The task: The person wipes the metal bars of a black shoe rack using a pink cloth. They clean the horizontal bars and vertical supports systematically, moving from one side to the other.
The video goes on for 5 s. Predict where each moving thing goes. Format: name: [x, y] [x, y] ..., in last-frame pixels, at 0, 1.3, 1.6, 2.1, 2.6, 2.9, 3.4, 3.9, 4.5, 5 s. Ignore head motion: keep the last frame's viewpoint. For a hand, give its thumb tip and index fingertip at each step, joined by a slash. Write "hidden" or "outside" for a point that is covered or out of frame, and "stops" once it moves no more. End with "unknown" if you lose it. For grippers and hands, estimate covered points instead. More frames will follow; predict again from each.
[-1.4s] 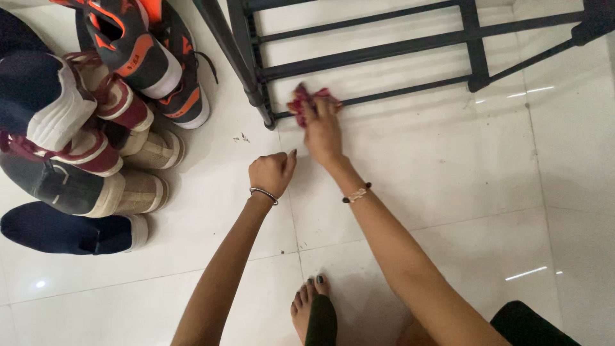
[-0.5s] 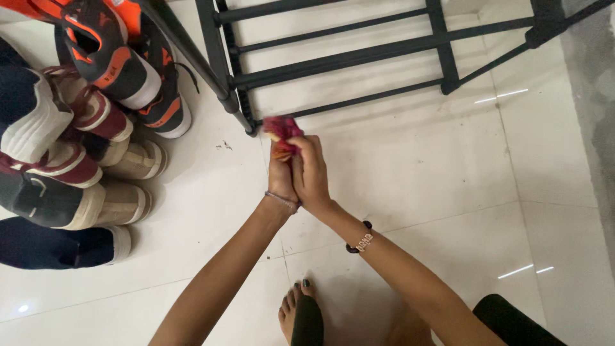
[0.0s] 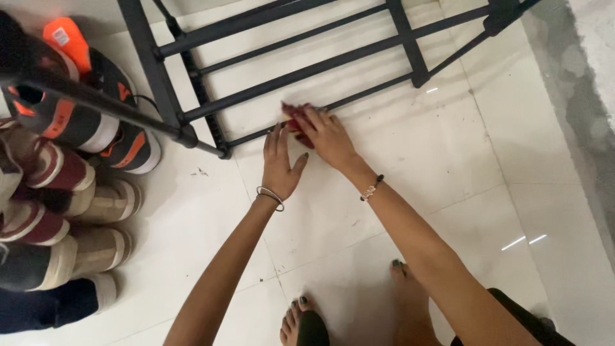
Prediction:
pink patterned cloth: [299, 121] outside [337, 9] [310, 2] [299, 9] [240, 36] [231, 51] outside [295, 84] [223, 100]
left hand: [308, 155]/[287, 123] [324, 153]/[322, 129] [324, 152]/[323, 129] [326, 154]/[324, 132] [327, 156]/[326, 136] [328, 157]/[329, 136] [329, 163]/[326, 150] [328, 155]/[327, 132] [294, 175]/[288, 148] [231, 188]/[226, 169]
right hand: [311, 136]/[300, 114] [352, 34]/[344, 29] [351, 22]/[350, 1] [296, 25]/outside [293, 29]/[291, 8] [237, 54]/[238, 50] [246, 92]/[242, 84] [384, 27]/[385, 12] [302, 93]/[299, 83] [235, 111]/[224, 98]

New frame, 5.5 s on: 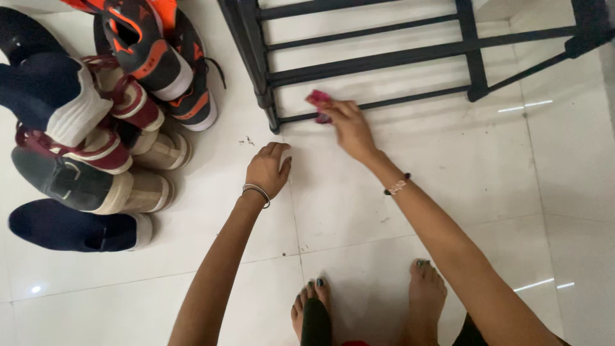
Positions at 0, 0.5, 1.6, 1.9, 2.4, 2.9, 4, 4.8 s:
pink patterned cloth: [321, 105] [386, 100] [487, 37] [447, 75] [463, 83] [287, 150] [392, 101] [442, 96]
left hand: [288, 161]/[288, 148] [357, 161]/[363, 138] [386, 142]/[390, 116] [384, 146]/[390, 118] [322, 155]/[320, 129] [282, 162]/[272, 141] [375, 115]/[374, 95] [416, 123]/[423, 105]
right hand: [337, 122]/[325, 109] [400, 121]/[389, 102] [462, 63]/[491, 33] [447, 98]/[433, 89] [440, 106]/[438, 83] [291, 163]/[283, 154] [415, 107]/[414, 82] [433, 118]/[433, 94]

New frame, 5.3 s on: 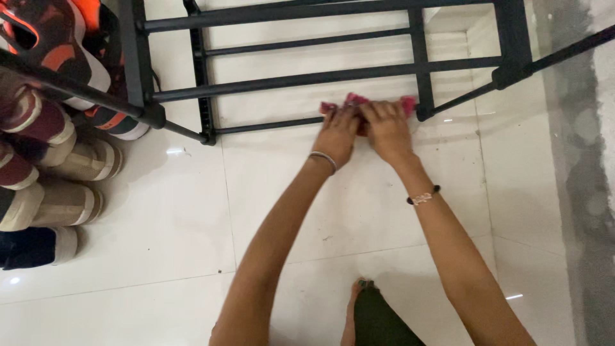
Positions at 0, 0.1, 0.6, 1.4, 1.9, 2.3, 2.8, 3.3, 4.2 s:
pink patterned cloth: [365, 108] [380, 106] [267, 117] [386, 107] [339, 68] [238, 84] [393, 70] [366, 35] outside
left hand: [348, 136]/[355, 116] [371, 140]/[378, 118] [269, 159]/[255, 122] [396, 147]/[392, 108] [331, 104]/[329, 77] [259, 123]/[231, 103] [318, 132]/[308, 104] [319, 134]/[309, 109] [321, 140]/[307, 115]
right hand: [370, 124]/[363, 105] [385, 122]/[383, 103] [279, 142]/[264, 120] [403, 115]/[395, 101] [351, 88]/[343, 70] [253, 109]/[231, 97] [408, 72]/[405, 66] [344, 47]/[353, 19] [233, 22]/[238, 3]

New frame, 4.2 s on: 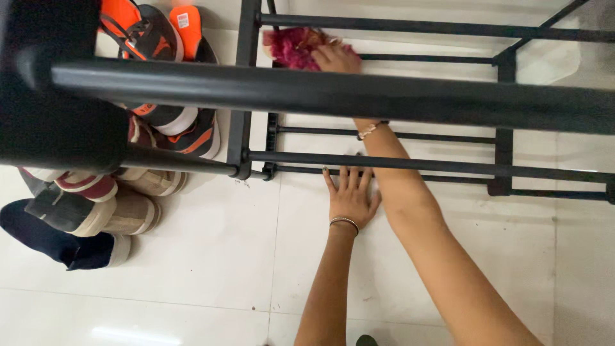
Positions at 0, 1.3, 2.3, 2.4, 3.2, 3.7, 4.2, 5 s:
pink patterned cloth: [300, 48] [453, 172] [242, 200] [224, 203] [236, 88] [226, 158] [290, 157] [331, 207]
left hand: [378, 192]/[366, 165] [367, 232]/[377, 188] [253, 204]/[249, 194] [236, 199]/[229, 188] [258, 101]/[253, 85] [238, 171]/[237, 164] [293, 195]/[297, 173] [285, 128]/[258, 108]
right hand: [309, 70]/[317, 52] [460, 186]/[460, 165] [265, 219]/[253, 202] [253, 227]/[239, 206] [266, 149]/[259, 135] [261, 157]/[259, 137] [315, 185]/[302, 163] [331, 158]/[334, 143]

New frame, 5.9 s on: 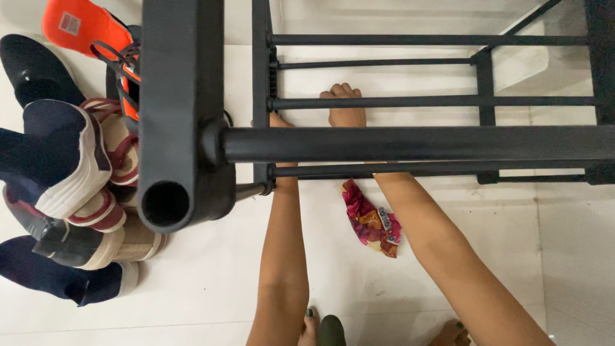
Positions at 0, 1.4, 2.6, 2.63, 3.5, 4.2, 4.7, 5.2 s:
left hand: [279, 117]/[280, 117] [280, 121]/[269, 110] [278, 91]/[261, 65] [279, 92]/[261, 65] [276, 96]/[261, 67] [277, 98]/[263, 70] [287, 63]/[271, 63] [282, 73]/[268, 61]
right hand: [332, 102]/[324, 101] [488, 112]/[497, 104] [370, 55]/[363, 43] [368, 54]/[362, 44] [364, 58]/[363, 59] [366, 57]/[366, 59] [384, 60]/[385, 59] [489, 81]/[493, 93]

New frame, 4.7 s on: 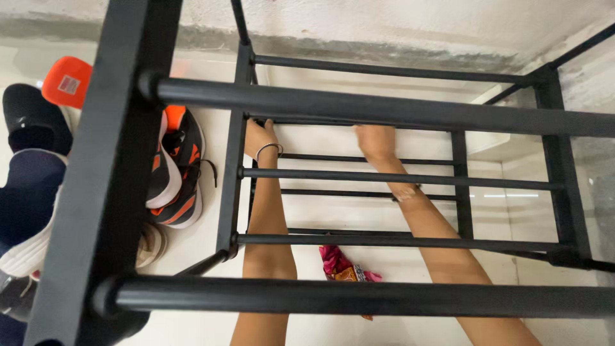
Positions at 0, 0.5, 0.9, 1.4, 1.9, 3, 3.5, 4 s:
pink patterned cloth: [346, 269] [346, 269] [346, 269] [346, 269] [346, 269] [328, 273] [256, 234] [375, 190]
left hand: [271, 122]/[257, 122] [266, 130]/[254, 120] [265, 136]/[254, 119] [262, 140]/[253, 122] [278, 180]/[246, 169] [289, 255]/[292, 233] [257, 266]/[256, 257] [312, 248]/[305, 222]
right hand: [360, 126]/[362, 124] [456, 149]/[461, 160] [452, 155]/[456, 170] [450, 154]/[454, 169] [449, 174]/[461, 168] [335, 281]/[328, 264] [271, 241]/[260, 224] [358, 205]/[361, 178]

